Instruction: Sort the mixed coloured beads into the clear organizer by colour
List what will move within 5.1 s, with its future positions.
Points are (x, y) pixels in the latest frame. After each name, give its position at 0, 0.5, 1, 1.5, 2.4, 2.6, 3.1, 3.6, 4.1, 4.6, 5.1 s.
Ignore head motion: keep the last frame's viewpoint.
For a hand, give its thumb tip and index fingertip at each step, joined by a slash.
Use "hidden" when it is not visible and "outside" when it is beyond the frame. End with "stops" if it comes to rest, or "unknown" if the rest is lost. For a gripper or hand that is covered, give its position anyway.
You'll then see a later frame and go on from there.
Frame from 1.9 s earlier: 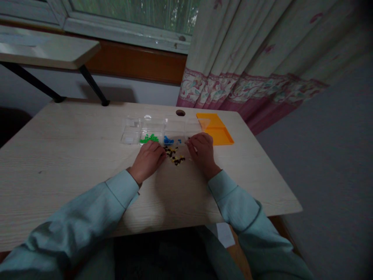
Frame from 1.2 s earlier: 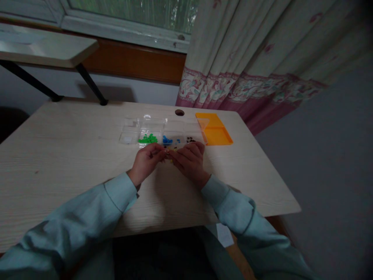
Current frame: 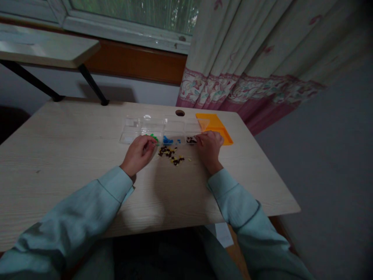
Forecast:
dark brown bead: hidden hidden hidden hidden (164, 149) (165, 153) (196, 133) hidden hidden hidden hidden
left hand: (154, 144)/(156, 144) (158, 152)/(162, 149) (162, 156)/(159, 154) (163, 153)/(161, 154) (163, 149)/(163, 143) (165, 149)/(165, 144) (159, 147)/(162, 143) (159, 147)/(161, 144) (166, 158)/(167, 152) (165, 157)/(166, 156) (163, 148)/(162, 152)
right hand: (198, 137)/(197, 139) (199, 137)/(197, 137) (197, 137)/(195, 138) (195, 139)/(193, 139) (168, 157)/(165, 151) (168, 158)/(165, 153) (198, 135)/(197, 136) (202, 135)/(200, 135) (200, 135)/(197, 136) (199, 135)/(197, 137) (170, 155)/(167, 148)

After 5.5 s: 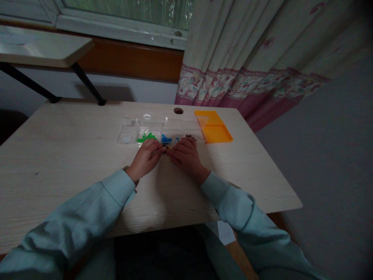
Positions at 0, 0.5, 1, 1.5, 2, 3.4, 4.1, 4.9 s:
dark brown bead: (165, 151) (193, 134) hidden hidden hidden hidden hidden hidden
dark brown bead: hidden hidden hidden hidden hidden (162, 147) (194, 132) hidden
left hand: (164, 149)/(162, 155) (162, 148)/(163, 153) (163, 149)/(164, 152) (164, 158)/(170, 154) (166, 155)/(166, 154) (159, 146)/(161, 152) (159, 149)/(162, 145) (164, 155)/(163, 152)
right hand: (167, 155)/(164, 153) (196, 133)/(195, 136) (198, 133)/(195, 135) (195, 134)/(193, 135) (194, 134)/(191, 136) (174, 147)/(173, 147) (197, 133)/(195, 134) (194, 133)/(193, 135)

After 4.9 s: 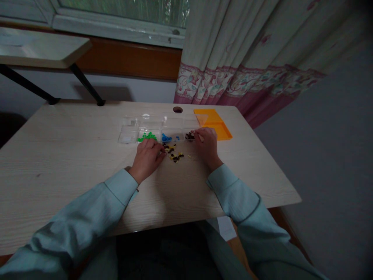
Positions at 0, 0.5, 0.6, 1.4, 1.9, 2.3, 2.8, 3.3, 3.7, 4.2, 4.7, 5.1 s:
dark brown bead: hidden hidden hidden (165, 145) (194, 131) hidden hidden hidden hidden hidden hidden hidden
left hand: (164, 154)/(163, 151) (166, 154)/(164, 154) (165, 153)/(164, 154) (163, 148)/(163, 149) (166, 154)/(162, 148) (165, 155)/(159, 148) (165, 153)/(160, 150) (163, 150)/(160, 151) (158, 152)/(154, 153) (164, 157)/(159, 155) (161, 153)/(162, 149) (164, 154)/(165, 153)
right hand: (193, 132)/(192, 134) (192, 133)/(190, 135) (188, 136)/(186, 138) (171, 149)/(169, 149) (196, 131)/(195, 133) (196, 131)/(195, 133) (195, 132)/(193, 133) (191, 133)/(190, 136) (188, 135)/(187, 137) (190, 134)/(189, 136) (191, 134)/(190, 136) (193, 132)/(191, 134)

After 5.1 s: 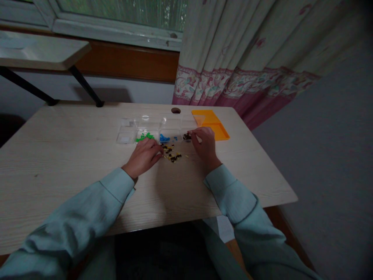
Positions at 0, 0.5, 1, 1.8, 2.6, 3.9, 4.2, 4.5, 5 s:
dark brown bead: hidden hidden (162, 145) (191, 133) hidden hidden hidden hidden hidden
left hand: (162, 155)/(163, 153) (162, 152)/(160, 152) (160, 146)/(159, 151) (158, 146)/(158, 152) (161, 151)/(163, 147) (163, 152)/(162, 152) (160, 146)/(160, 148) stops
right hand: (191, 133)/(189, 134) (182, 139)/(181, 140) (166, 152)/(163, 147) (194, 133)/(193, 134) (193, 132)/(191, 133) (189, 135)/(188, 136) (167, 151)/(165, 147) (165, 152)/(164, 149) (167, 152)/(162, 149)

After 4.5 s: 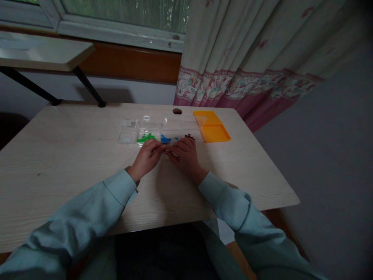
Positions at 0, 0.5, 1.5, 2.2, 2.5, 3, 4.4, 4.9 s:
dark brown bead: (164, 149) (164, 148) (192, 133) hidden hidden hidden hidden hidden
dark brown bead: hidden hidden hidden hidden hidden (162, 147) (192, 136) hidden
right hand: (166, 153)/(165, 150) (167, 153)/(163, 150) (195, 134)/(192, 135) (189, 135)/(186, 136) (189, 135)/(186, 136) (177, 146)/(174, 144) (193, 134)/(193, 136) (195, 133)/(196, 134)

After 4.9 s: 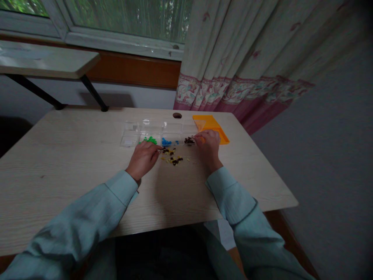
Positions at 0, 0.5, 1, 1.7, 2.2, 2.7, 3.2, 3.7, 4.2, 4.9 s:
dark brown bead: hidden hidden hidden hidden (165, 148) (164, 151) (190, 137) (191, 139) hidden hidden
left hand: (159, 152)/(161, 149) (159, 153)/(163, 150) (167, 153)/(169, 150) (172, 154)/(169, 153) (162, 146)/(161, 152) (163, 148)/(164, 154) (158, 148)/(158, 152) (160, 151)/(161, 151) (159, 153)/(162, 150) (163, 153)/(161, 153)
right hand: (195, 136)/(196, 137) (196, 135)/(195, 137) (177, 152)/(175, 150) (181, 145)/(179, 144) (173, 152)/(169, 147) (168, 154)/(165, 152) (191, 137)/(190, 137) (192, 138)/(192, 140) (189, 139)/(186, 141) (187, 139)/(184, 142)

